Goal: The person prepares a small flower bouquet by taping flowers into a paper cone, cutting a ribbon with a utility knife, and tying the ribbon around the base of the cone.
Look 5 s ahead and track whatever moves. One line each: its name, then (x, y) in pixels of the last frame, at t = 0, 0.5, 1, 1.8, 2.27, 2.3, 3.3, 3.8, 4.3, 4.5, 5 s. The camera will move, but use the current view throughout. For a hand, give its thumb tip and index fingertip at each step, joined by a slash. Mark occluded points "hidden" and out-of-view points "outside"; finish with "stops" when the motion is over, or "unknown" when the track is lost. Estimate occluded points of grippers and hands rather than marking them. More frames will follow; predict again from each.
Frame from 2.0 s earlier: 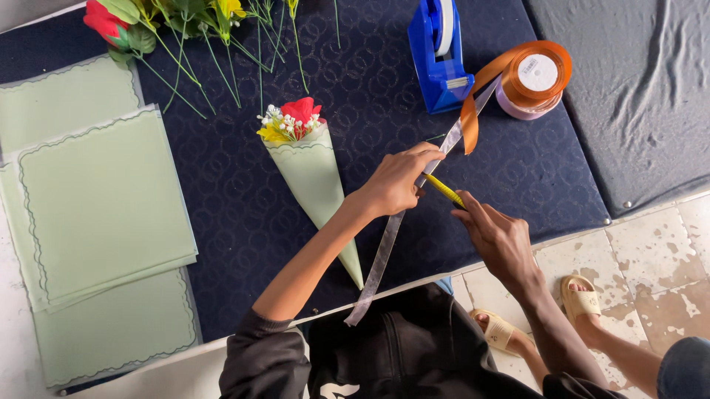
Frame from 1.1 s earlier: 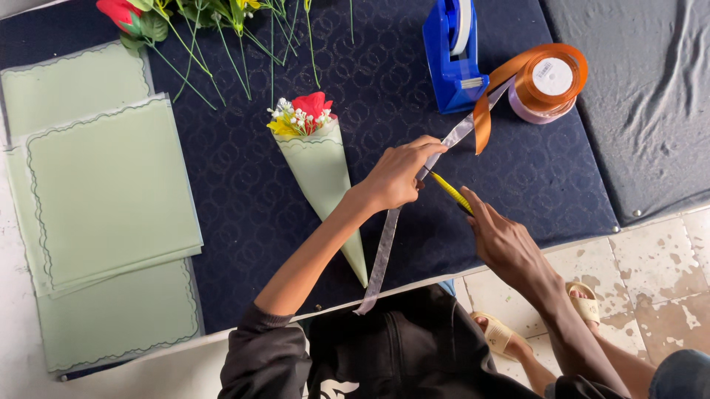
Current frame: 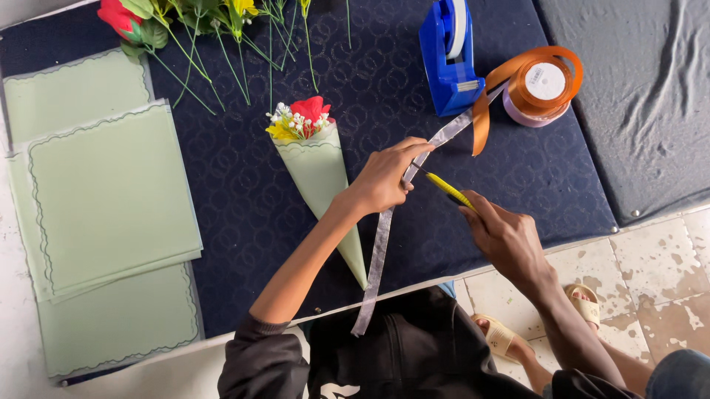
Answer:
yellow utility knife: (445, 186) (446, 192) (432, 180) (438, 182) (437, 183) (438, 184) (444, 182) (440, 182) (440, 183) (479, 193) (563, 173)
sheer lilac ribbon piece: (379, 250) (378, 248) (379, 243) (376, 238) (373, 235) (374, 236) (373, 232) (375, 231) (393, 234) (382, 230) (360, 236)
left hand: (405, 190)/(434, 148) (404, 187)/(434, 148) (403, 187)/(439, 146) (400, 178)/(432, 135) (396, 178)/(428, 135) (394, 178)/(427, 135) (407, 174)/(424, 146) (429, 182)/(448, 142) (437, 184)/(458, 149) (412, 183)/(428, 151) (368, 198)/(382, 162)
right hand: (462, 211)/(459, 195) (466, 215)/(462, 200) (449, 201)/(446, 186) (458, 208)/(455, 192) (457, 207)/(453, 191) (458, 209)/(454, 192) (465, 204)/(465, 198) (458, 200)/(456, 196) (452, 197)/(452, 191) (494, 209)/(495, 205) (574, 187)/(578, 180)

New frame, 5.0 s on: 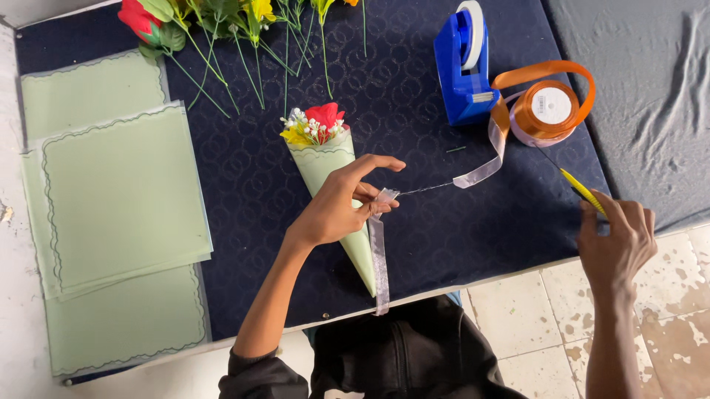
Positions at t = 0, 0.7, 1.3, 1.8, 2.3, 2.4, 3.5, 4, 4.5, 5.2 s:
yellow utility knife: (578, 186) (525, 238) (484, 250) (486, 233) (527, 196) (582, 183) (572, 192) stops
sheer lilac ribbon piece: (377, 244) (385, 269) (393, 258) (390, 275) (387, 293) (387, 290) (386, 289) (378, 314) (372, 328) (364, 329)
left hand: (385, 206)/(402, 171) (404, 249)/(428, 239) (449, 237)/(465, 209) (452, 217)/(454, 230) (429, 219)/(439, 228) (429, 214)/(435, 230) (425, 235)/(422, 237) (392, 282)/(395, 296) (369, 325)/(377, 336) (323, 320)/(335, 321)
right hand: (588, 200)/(592, 194) (525, 258)/(546, 246) (496, 261)/(509, 257) (492, 250)/(510, 242) (516, 221)/(544, 210) (562, 203)/(594, 200) (412, 252)/(410, 261) (430, 260)/(425, 280) (401, 281)/(409, 302) (447, 319)/(434, 280)

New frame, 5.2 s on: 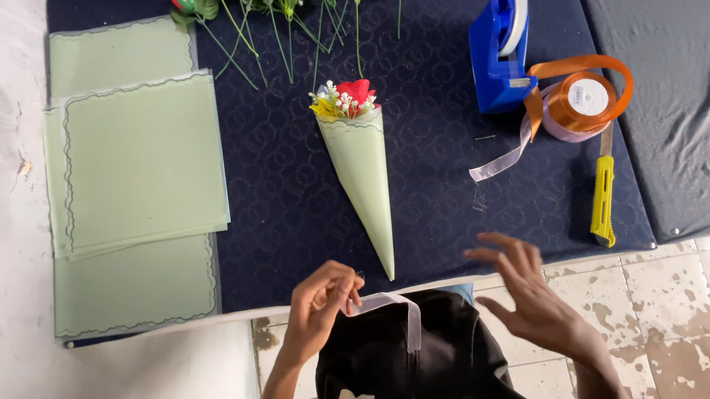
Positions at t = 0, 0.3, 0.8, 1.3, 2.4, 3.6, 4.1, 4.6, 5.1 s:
sheer lilac ribbon piece: (394, 298) (380, 303) (362, 288) (402, 255) (371, 272) (395, 237) (395, 229) (397, 230) (401, 227)
left hand: (352, 284)/(363, 289) (380, 258)/(367, 236) (391, 253)/(387, 244) (338, 279)/(339, 279) (312, 283)/(296, 276) (357, 249)/(349, 241) (348, 246)/(343, 233) (328, 254)/(323, 248) (360, 233)/(336, 195)
right hand: (475, 299)/(466, 257) (478, 257)/(497, 204) (409, 223)/(407, 230) (471, 229)/(472, 233) (353, 242)/(387, 169) (396, 232)/(400, 211) (422, 227)/(424, 223) (463, 220)/(464, 208) (427, 208)/(445, 183)

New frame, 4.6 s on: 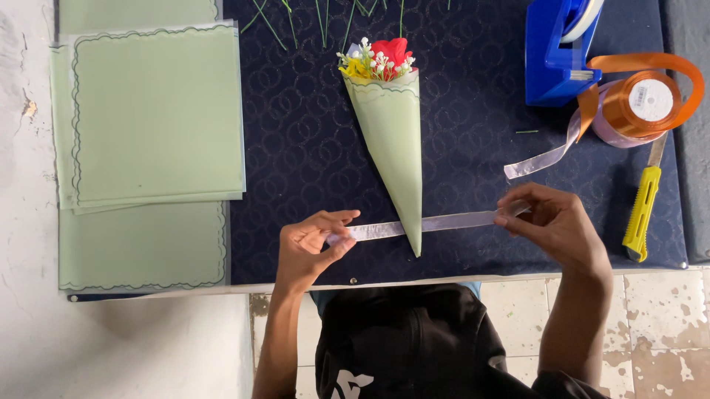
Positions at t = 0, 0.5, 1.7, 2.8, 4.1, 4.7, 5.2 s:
left hand: (353, 243)/(349, 236) (390, 224)/(368, 181) (416, 235)/(413, 241) (415, 224)/(409, 218) (366, 226)/(361, 227) (352, 225)/(349, 227) (414, 231)/(408, 217)
right hand: (498, 221)/(500, 207) (465, 205)/(488, 180) (424, 203)/(428, 191) (429, 222)/(434, 226) (470, 220)/(470, 223) (480, 207)/(483, 214) (447, 237)/(436, 210)

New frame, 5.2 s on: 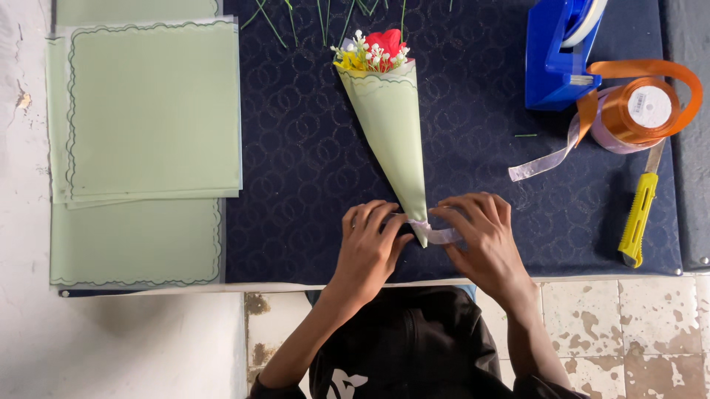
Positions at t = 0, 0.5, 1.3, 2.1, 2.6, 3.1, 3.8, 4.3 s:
left hand: (411, 233)/(406, 219) (421, 231)/(424, 223) (420, 234)/(430, 227) (411, 234)/(414, 227) (411, 234)/(412, 232) (403, 236)/(405, 235) stops
right hand: (444, 239)/(434, 213) (437, 229)/(438, 232) (446, 228)/(440, 226) (437, 230)/(435, 230) (424, 240)/(425, 230) (443, 231)/(433, 234) (434, 238)/(429, 224) (439, 244)/(423, 241)

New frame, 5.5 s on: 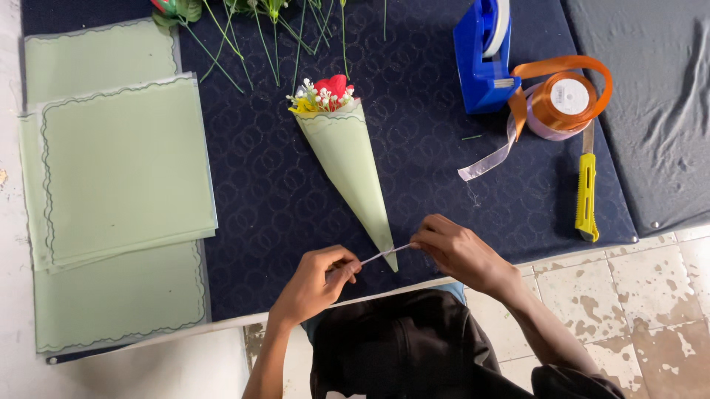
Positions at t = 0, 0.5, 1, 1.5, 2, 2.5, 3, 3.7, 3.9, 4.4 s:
sheer lilac ribbon piece: (388, 252) (385, 244) (391, 250) (381, 260) (366, 248) (364, 246) (366, 242) (367, 251) (360, 249) (365, 258)
left hand: (357, 266)/(361, 271) (344, 262)/(353, 260) (351, 255)/(356, 261) (366, 250)/(373, 260) (358, 255)/(361, 254) (356, 252)/(359, 250) (368, 248)/(367, 243) (375, 260)/(370, 253) (371, 259)/(358, 237) (365, 262)/(364, 258)
right hand: (419, 241)/(418, 253) (421, 221)/(414, 239) (432, 225)/(428, 241) (397, 232)/(393, 251) (373, 244)/(367, 248) (369, 246)/(365, 245) (367, 246)/(368, 242) (372, 247)/(363, 249) (371, 251)/(357, 253) (370, 247)/(366, 249)

